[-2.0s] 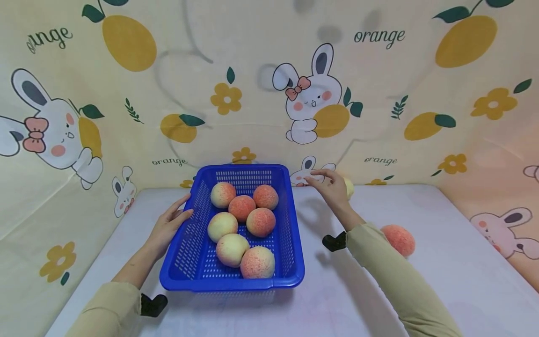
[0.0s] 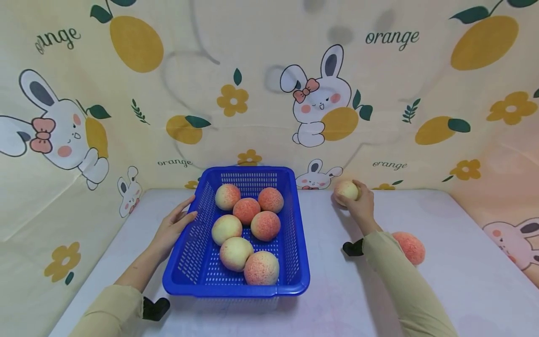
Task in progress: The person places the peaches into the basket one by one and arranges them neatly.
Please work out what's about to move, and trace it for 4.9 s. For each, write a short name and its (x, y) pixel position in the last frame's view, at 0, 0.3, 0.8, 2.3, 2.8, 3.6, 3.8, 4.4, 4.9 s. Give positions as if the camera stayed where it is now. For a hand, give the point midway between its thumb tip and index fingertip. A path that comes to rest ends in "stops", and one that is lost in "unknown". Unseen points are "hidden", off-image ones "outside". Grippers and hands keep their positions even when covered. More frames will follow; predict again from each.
pale yellow peach with pink blush: (345, 191) (344, 192) (339, 191) (315, 184) (299, 185) (274, 194) (268, 197) (245, 217) (231, 236)
right hand: (351, 188) (350, 189) (343, 186) (320, 179) (305, 180) (279, 190) (272, 194) (250, 214) (235, 235)

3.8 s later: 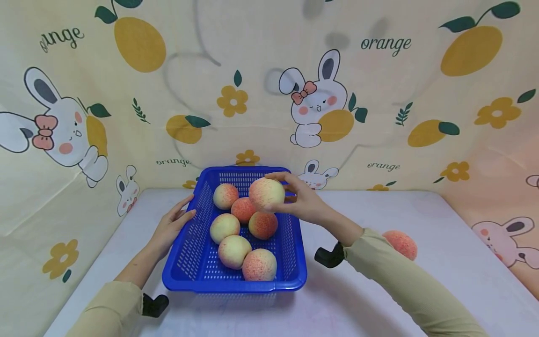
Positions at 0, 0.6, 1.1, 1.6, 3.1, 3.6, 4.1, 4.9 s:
pale yellow peach with pink blush: (267, 195) (245, 214) (231, 233) (218, 248) (210, 266) stops
right hand: (271, 192) (249, 212) (234, 232) (220, 246) (226, 239) (239, 227) (259, 218) (295, 213)

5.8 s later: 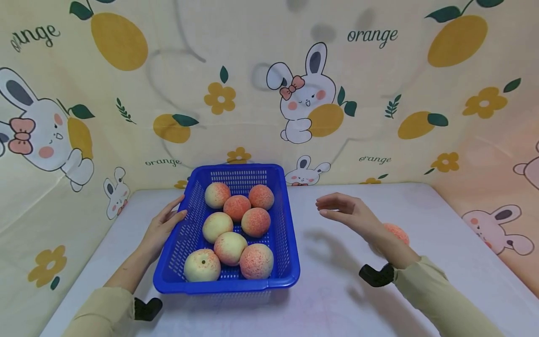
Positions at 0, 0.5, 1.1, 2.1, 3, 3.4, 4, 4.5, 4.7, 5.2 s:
pink-red peach: (395, 236) (395, 236) (395, 236) (395, 236) (389, 239) (388, 239) (384, 237) (368, 234) (360, 233) (340, 228)
right hand: (324, 207) (339, 211) (358, 210) (383, 215) (393, 227) (393, 229) (388, 228) (375, 224) (367, 224) (348, 221)

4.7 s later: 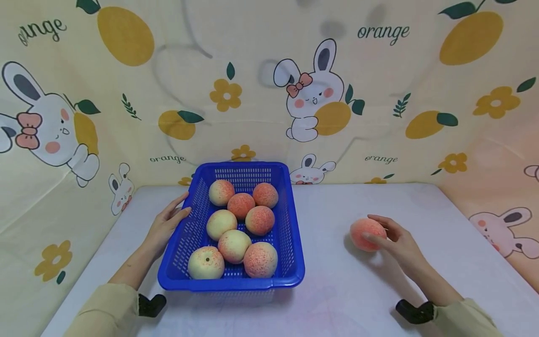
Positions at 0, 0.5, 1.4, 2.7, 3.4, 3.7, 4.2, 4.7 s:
pink-red peach: (368, 234) (349, 229) (323, 210) (269, 210) (262, 222) (262, 221) (266, 229) (268, 230)
right hand: (372, 225) (353, 221) (326, 200) (269, 203) (259, 219) (260, 221) (261, 222) (276, 206)

